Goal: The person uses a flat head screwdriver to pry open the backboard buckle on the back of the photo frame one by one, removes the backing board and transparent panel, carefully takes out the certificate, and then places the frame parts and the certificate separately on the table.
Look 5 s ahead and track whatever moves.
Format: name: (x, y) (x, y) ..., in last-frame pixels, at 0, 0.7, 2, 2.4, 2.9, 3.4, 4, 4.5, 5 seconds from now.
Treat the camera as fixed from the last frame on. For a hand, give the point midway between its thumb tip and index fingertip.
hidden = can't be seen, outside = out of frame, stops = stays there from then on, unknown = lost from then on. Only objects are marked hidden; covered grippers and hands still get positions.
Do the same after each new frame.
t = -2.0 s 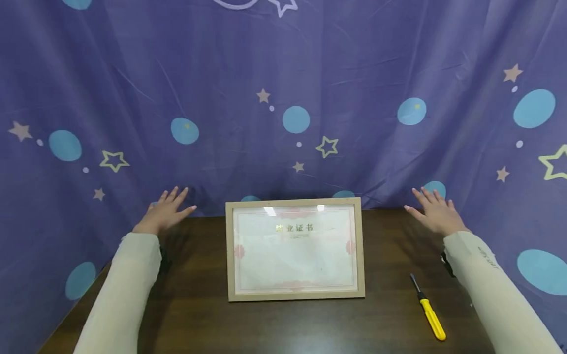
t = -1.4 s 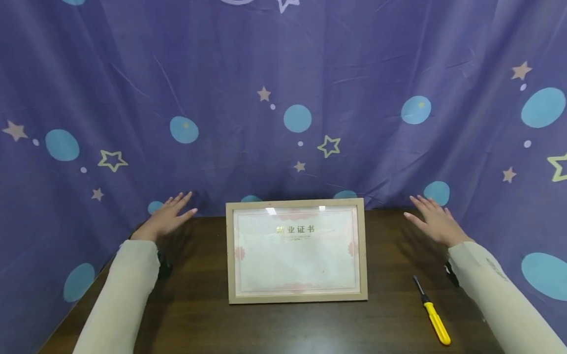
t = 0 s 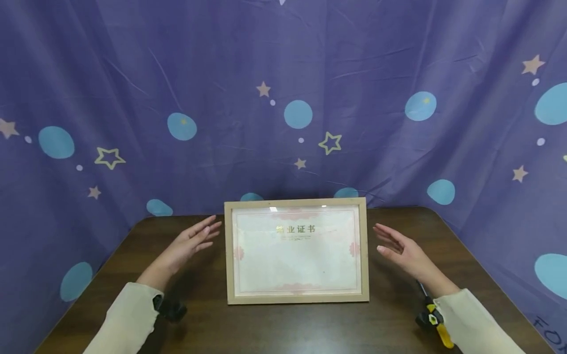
wooden photo frame with certificate: (297, 251) (297, 251) (296, 251) (294, 249) (295, 244) (298, 243) (298, 243) (299, 239) (300, 239)
left hand: (206, 222) (217, 240) (226, 247) (222, 247) (222, 243) stops
right hand: (370, 236) (361, 245) (357, 251) (355, 250) (357, 246) (359, 242) (356, 242) (357, 238) (363, 238)

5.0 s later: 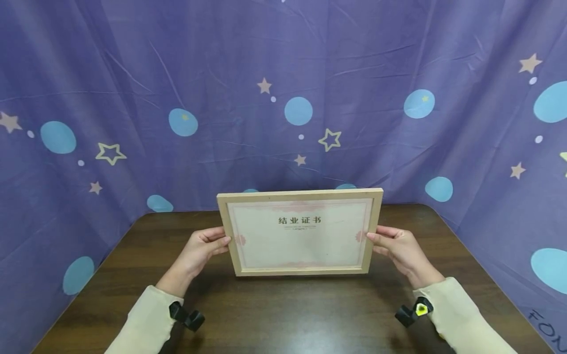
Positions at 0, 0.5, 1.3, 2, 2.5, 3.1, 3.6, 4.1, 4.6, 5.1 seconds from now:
wooden photo frame with certificate: (300, 234) (305, 234) (305, 234) (299, 252) (297, 247) (297, 253) (296, 259) (301, 270) (306, 272) (307, 274)
left hand: (224, 235) (226, 237) (231, 247) unknown
right hand: (362, 233) (367, 233) (369, 232) (363, 238) (362, 231) (359, 244) (357, 258) (360, 265) (363, 268) (364, 271)

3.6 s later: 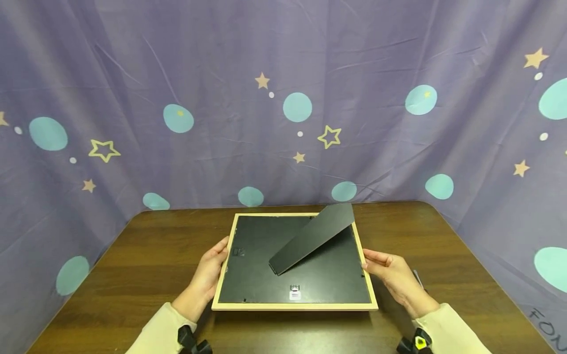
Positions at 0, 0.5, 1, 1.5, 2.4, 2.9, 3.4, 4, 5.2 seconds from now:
wooden photo frame with certificate: (295, 259) (300, 269) (305, 271) (306, 274) (306, 275) stops
left hand: (226, 242) (232, 256) (237, 260) (238, 262) (238, 262) (237, 260) (240, 250) (230, 267) (228, 285)
right hand: (357, 257) (359, 265) (362, 268) (363, 270) (362, 271) (362, 275) (361, 284) (365, 247) (355, 242)

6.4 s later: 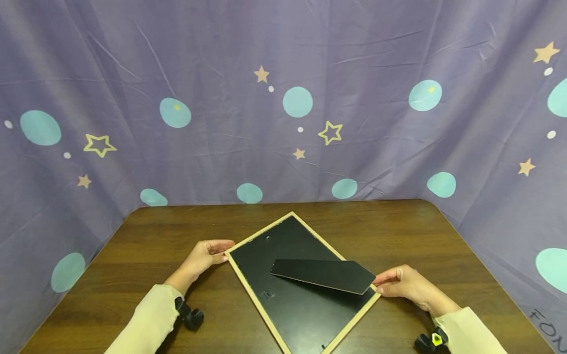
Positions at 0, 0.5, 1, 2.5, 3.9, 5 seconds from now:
yellow-handled flat head screwdriver: (430, 302) (430, 302) (430, 302) (430, 302) (433, 307) (408, 279)
left hand: (224, 251) (224, 248) (232, 271) (247, 252) (246, 264) (246, 264)
right hand: (369, 287) (357, 286) (334, 261) (342, 283) (426, 292) (396, 273)

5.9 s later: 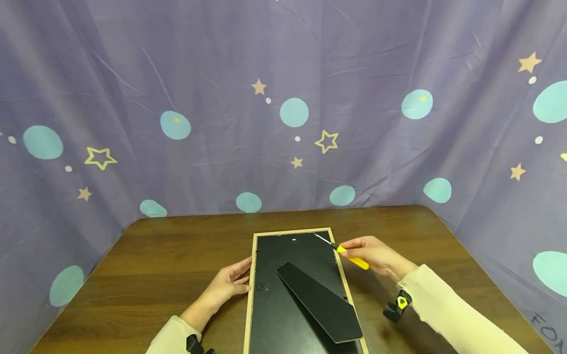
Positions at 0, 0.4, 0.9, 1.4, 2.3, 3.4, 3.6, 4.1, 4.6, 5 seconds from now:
yellow-handled flat head screwdriver: (343, 252) (322, 245) (302, 227) (286, 238) (287, 243) (285, 245) (285, 245) (284, 243) (283, 241) (281, 238)
right hand: (334, 252) (314, 245) (298, 231) (284, 241) (284, 243) (283, 245) (284, 245) (281, 243) (280, 239) (276, 235)

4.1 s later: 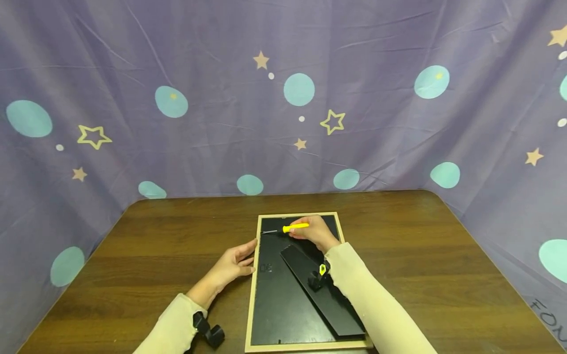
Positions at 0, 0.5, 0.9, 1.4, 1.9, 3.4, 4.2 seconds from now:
yellow-handled flat head screwdriver: (286, 229) (285, 227) (283, 224) (279, 221) (274, 218) (275, 218) (261, 214)
right hand: (283, 229) (282, 225) (278, 220) (272, 216) (265, 213) (266, 211) (251, 208)

